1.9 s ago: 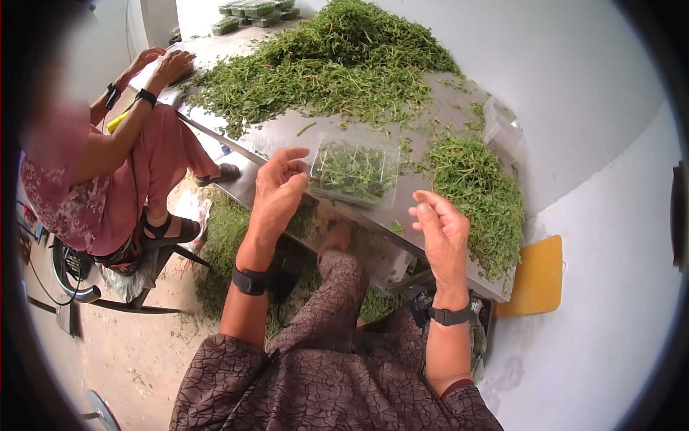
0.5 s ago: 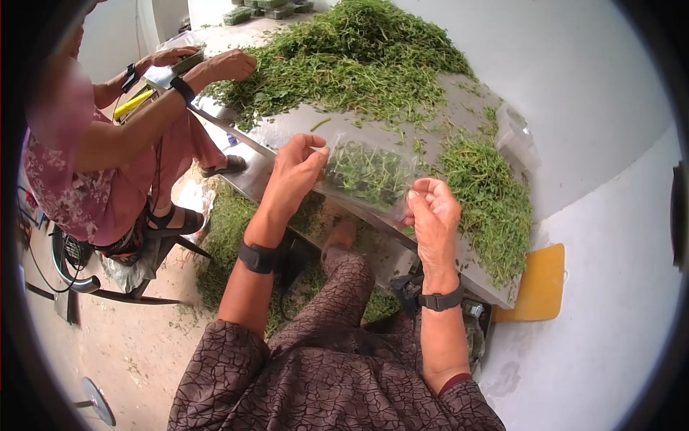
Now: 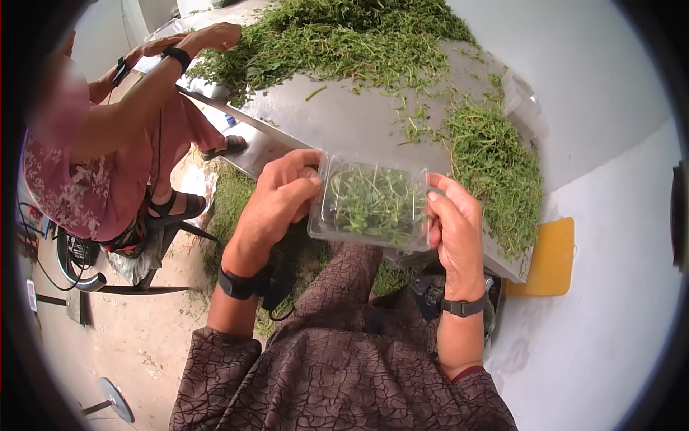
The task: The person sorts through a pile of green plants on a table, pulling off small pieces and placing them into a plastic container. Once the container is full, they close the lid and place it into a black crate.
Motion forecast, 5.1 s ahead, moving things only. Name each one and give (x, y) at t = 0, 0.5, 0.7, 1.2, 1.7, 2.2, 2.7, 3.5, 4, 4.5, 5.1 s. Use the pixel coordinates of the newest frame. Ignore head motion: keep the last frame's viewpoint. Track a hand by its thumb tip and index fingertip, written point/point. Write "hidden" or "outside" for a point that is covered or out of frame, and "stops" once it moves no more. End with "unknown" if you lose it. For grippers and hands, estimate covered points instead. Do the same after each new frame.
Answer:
clear plastic container of greens: (370, 203) (377, 280) (383, 291) (373, 304) (381, 310) (386, 323) (388, 331) (406, 289) (381, 277) (440, 238) (467, 239)
left hand: (318, 178)/(326, 161) (328, 264)/(337, 251) (342, 267)/(347, 263) (352, 257)/(347, 272) (365, 267)/(357, 278) (369, 293)/(364, 295) (368, 304)/(358, 305) (366, 261)/(375, 264) (373, 254)/(376, 234) (382, 170)/(397, 159) (433, 235)/(441, 159)
right hand: (433, 189)/(424, 180) (425, 262)/(414, 261) (429, 275)/(418, 277) (421, 288)/(414, 298) (425, 289)/(419, 301) (429, 313)/(428, 319) (430, 326)/(431, 331) (446, 300)/(440, 308) (438, 297)/(426, 278) (482, 264)/(474, 222) (497, 271)/(493, 229)

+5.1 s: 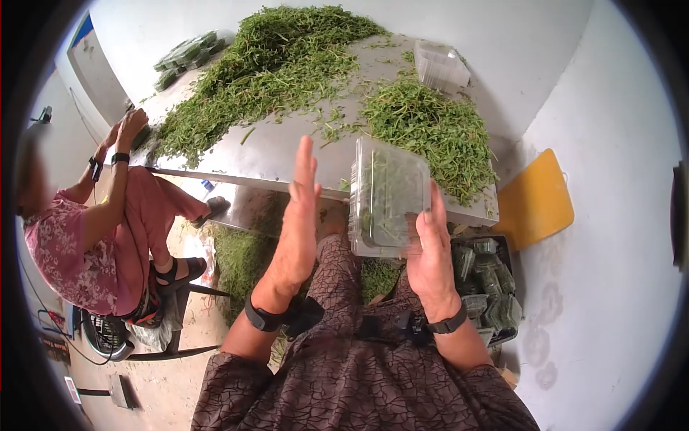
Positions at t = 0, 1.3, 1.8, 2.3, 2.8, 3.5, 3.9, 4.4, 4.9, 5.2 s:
clear plastic container of greens: (390, 198) (358, 236) (377, 248) (396, 203) (400, 207) (391, 218) (397, 229) (402, 228) stops
left hand: (292, 194)/(314, 142) (316, 198)/(328, 177) (307, 182)/(352, 191) (298, 213)/(316, 153) (324, 205)/(333, 163) (347, 216)/(343, 204) (353, 223)/(349, 212) (357, 222)/(354, 210) (353, 223)/(354, 220) (352, 222)/(352, 222)
right hand: (421, 213)/(418, 181) (433, 216)/(414, 191) (425, 228)/(400, 212) (440, 219)/(424, 190) (445, 219)/(424, 199) (430, 229)/(412, 208) (425, 234)/(411, 218) (427, 233)/(416, 220) (428, 232)/(420, 222) (433, 234)/(425, 227)

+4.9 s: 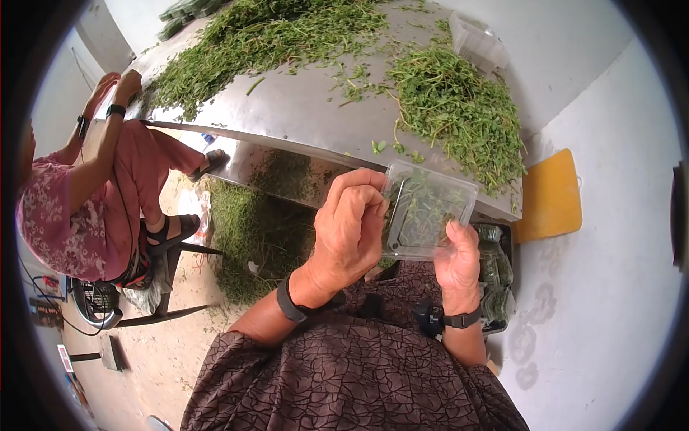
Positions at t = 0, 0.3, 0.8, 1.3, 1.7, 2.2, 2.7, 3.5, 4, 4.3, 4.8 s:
clear plastic container of greens: (426, 211) (429, 212) (431, 222) (432, 221) (439, 218) (433, 224) (433, 223) (440, 233) (442, 237) (444, 240) (445, 254)
left hand: (376, 201)/(379, 199) (375, 201)/(375, 201) (384, 209)/(385, 203) (376, 217)/(383, 218) (370, 215)/(367, 211) (385, 218)/(386, 207) (375, 225)/(383, 222) (405, 216)/(408, 199) (400, 225)/(404, 222) (401, 236)/(404, 232) (438, 246)/(426, 207)
right hand: (453, 220)/(444, 207) (458, 224)/(448, 212) (458, 232)/(450, 215) (456, 233)/(452, 216) (466, 233)/(464, 222) (458, 237)/(454, 220) (455, 235)/(453, 219) (464, 241)/(459, 225) (465, 245)/(462, 229) (467, 245)/(464, 232) (468, 262)/(463, 246)

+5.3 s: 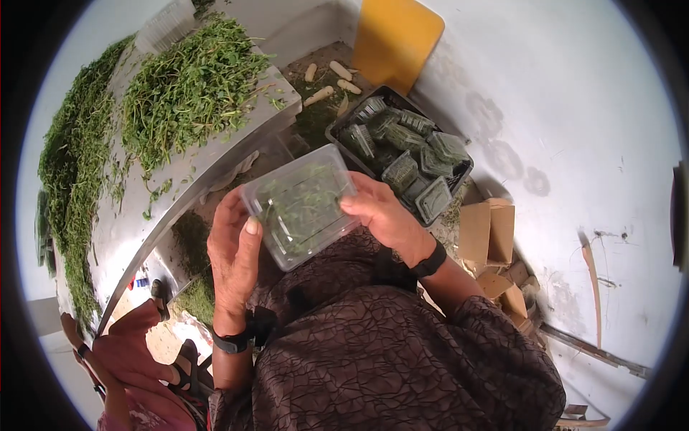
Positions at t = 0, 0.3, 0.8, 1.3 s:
clear plastic container of greens: (303, 206) (389, 177) (426, 186) (424, 185)
left hand: (253, 219)/(240, 189) (168, 216)/(155, 196) (120, 203)/(115, 193) (130, 198)/(124, 192)
right hand: (344, 199)/(329, 174) (415, 182)/(407, 172) (437, 186)/(440, 180) (437, 181)/(447, 173)

